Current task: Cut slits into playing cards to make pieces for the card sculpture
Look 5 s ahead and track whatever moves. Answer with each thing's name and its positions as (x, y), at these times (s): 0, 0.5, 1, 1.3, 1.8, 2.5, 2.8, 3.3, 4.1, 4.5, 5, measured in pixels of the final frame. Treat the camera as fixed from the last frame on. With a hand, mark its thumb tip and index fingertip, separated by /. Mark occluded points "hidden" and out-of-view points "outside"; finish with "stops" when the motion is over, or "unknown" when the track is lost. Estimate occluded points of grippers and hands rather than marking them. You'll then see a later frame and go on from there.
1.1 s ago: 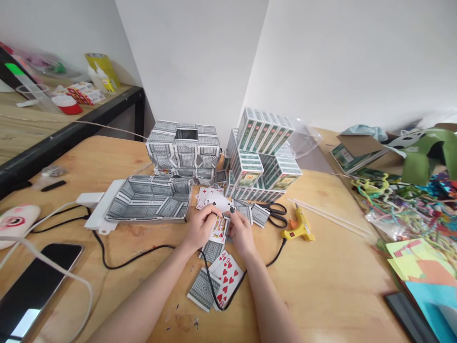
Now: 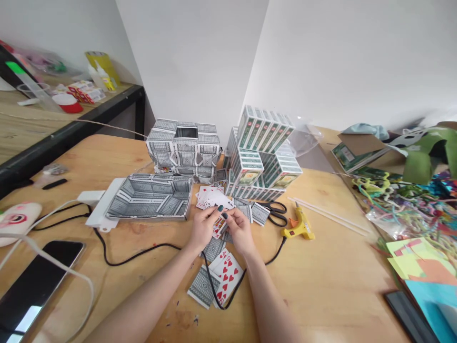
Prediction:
king face playing card: (220, 226) (219, 226) (220, 227) (220, 227) (217, 225) (217, 224) (224, 208) (224, 209) (223, 206) (220, 213) (220, 217)
left hand: (221, 210)/(225, 212) (221, 212)/(220, 221) (222, 213)/(224, 217) (222, 212)/(220, 222) (219, 209)/(221, 214) (220, 207)/(224, 212) (222, 209)/(219, 199) (220, 210)/(218, 201) (216, 204)/(219, 201) (214, 206)/(217, 201) (213, 210)/(216, 208)
right hand: (226, 215)/(225, 219) (224, 216)/(222, 219) (225, 219)/(224, 219) (226, 221)/(223, 217) (224, 220)/(218, 214) (223, 214)/(221, 218) (235, 206)/(232, 206) (234, 208)/(235, 197) (227, 211)/(228, 209) (224, 211)/(224, 214) (226, 213)/(226, 210)

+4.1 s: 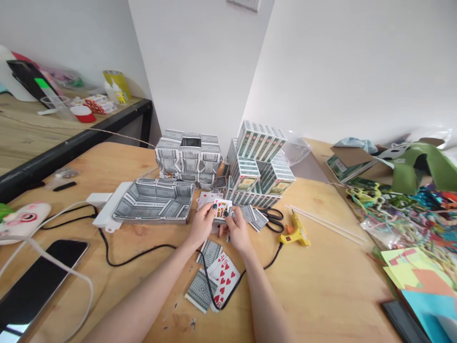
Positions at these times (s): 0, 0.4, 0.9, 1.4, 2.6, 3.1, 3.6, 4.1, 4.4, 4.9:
king face playing card: (222, 211) (219, 217) (219, 221) (218, 222) (216, 227) (215, 221) (215, 223) (215, 223) (215, 222) (224, 220)
right hand: (226, 214)/(227, 214) (223, 215)/(224, 219) (226, 216)/(225, 214) (224, 218)/(225, 215) (223, 221)/(224, 224) (221, 218)/(223, 223) (220, 219)/(223, 224) (220, 221)/(219, 222) (221, 224)/(218, 220) (233, 216)/(229, 214)

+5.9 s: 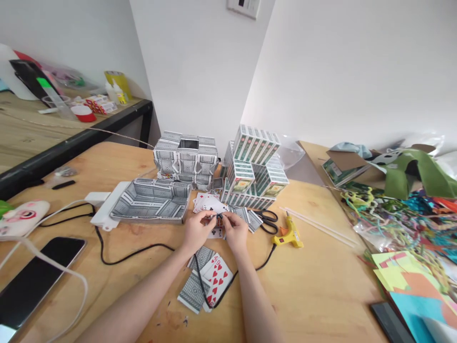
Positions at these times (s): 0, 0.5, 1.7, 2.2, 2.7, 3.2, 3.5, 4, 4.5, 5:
king face playing card: (218, 224) (215, 222) (217, 216) (216, 216) (219, 217) (220, 214) (230, 211) (227, 212) (226, 214) (223, 214)
left hand: (214, 219)/(216, 214) (206, 219)/(211, 215) (213, 216)/(213, 205) (207, 214)/(210, 204) (210, 215)/(215, 208) (207, 211)/(212, 206) (208, 212)/(207, 207) (220, 224)/(219, 227) (220, 224)/(217, 214) (220, 227)/(217, 209)
right hand: (225, 217)/(221, 216) (222, 222)/(216, 218) (222, 216)/(221, 211) (223, 215)/(221, 214) (224, 216)/(218, 215) (226, 213)/(221, 209) (238, 209)/(228, 205) (235, 212)/(232, 202) (234, 214)/(229, 207) (230, 214)/(229, 204)

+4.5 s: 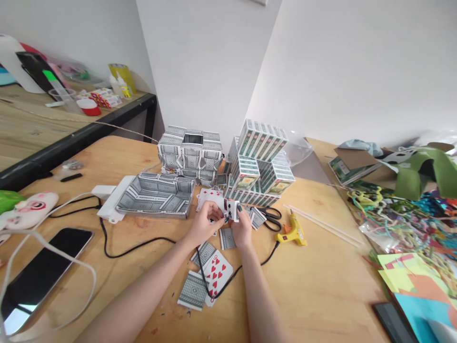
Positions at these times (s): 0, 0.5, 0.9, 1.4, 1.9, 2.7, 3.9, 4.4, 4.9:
left hand: (223, 220)/(221, 210) (224, 223)/(221, 205) (221, 223)/(222, 205) (220, 223)/(223, 205) (220, 224)/(225, 205) (221, 220)/(225, 201) (223, 216)/(221, 198) (220, 219)/(224, 201) (220, 220)/(226, 203)
right hand: (237, 210)/(233, 203) (234, 210)/(233, 200) (228, 211)/(231, 200) (226, 212)/(229, 202) (227, 213)/(230, 205) (229, 214)/(240, 203) (231, 213)/(229, 202) stops

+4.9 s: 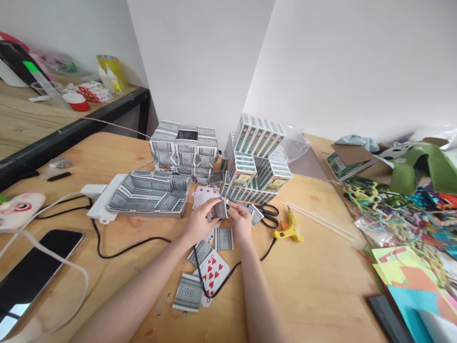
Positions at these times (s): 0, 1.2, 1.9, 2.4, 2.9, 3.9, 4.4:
king face playing card: (221, 209) (221, 210) (216, 208) (216, 210) (214, 217) (215, 214) (250, 210)
left hand: (216, 219)/(221, 200) (217, 218)/(222, 201) (213, 216)/(216, 199) (213, 207)/(213, 206) (215, 211)/(212, 215) (208, 207)/(206, 214) (219, 217)/(216, 207)
right hand: (229, 208)/(227, 204) (231, 206)/(227, 207) (221, 213)/(219, 206) (223, 209)/(221, 210) (222, 209)/(219, 212) (221, 211)/(219, 210) (248, 208)/(252, 203)

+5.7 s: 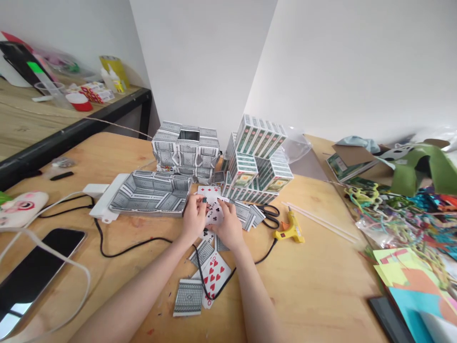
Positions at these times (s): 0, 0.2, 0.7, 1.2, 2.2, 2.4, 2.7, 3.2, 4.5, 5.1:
black-suit playing cards (five of clubs on top): (213, 211) (214, 211) (224, 204) (222, 200) (222, 206) (222, 207) (222, 207) (221, 207) (225, 207) (225, 208)
left hand: (204, 202)/(204, 198) (206, 203)/(206, 199) (213, 208)/(214, 200) (210, 202)/(209, 195) (216, 205)/(216, 209) (214, 204)/(213, 211) (213, 205)/(215, 209) (213, 205)/(215, 208) (214, 207)/(218, 203) (218, 208)/(221, 205)
right hand: (211, 224)/(218, 200) (216, 218)/(220, 205) (237, 204)/(233, 206) (230, 205)/(226, 213) (232, 208)/(234, 208) (229, 210)/(230, 206) (229, 209)/(228, 206) (228, 210)/(228, 207) (231, 209)/(231, 211) (230, 209)/(231, 213)

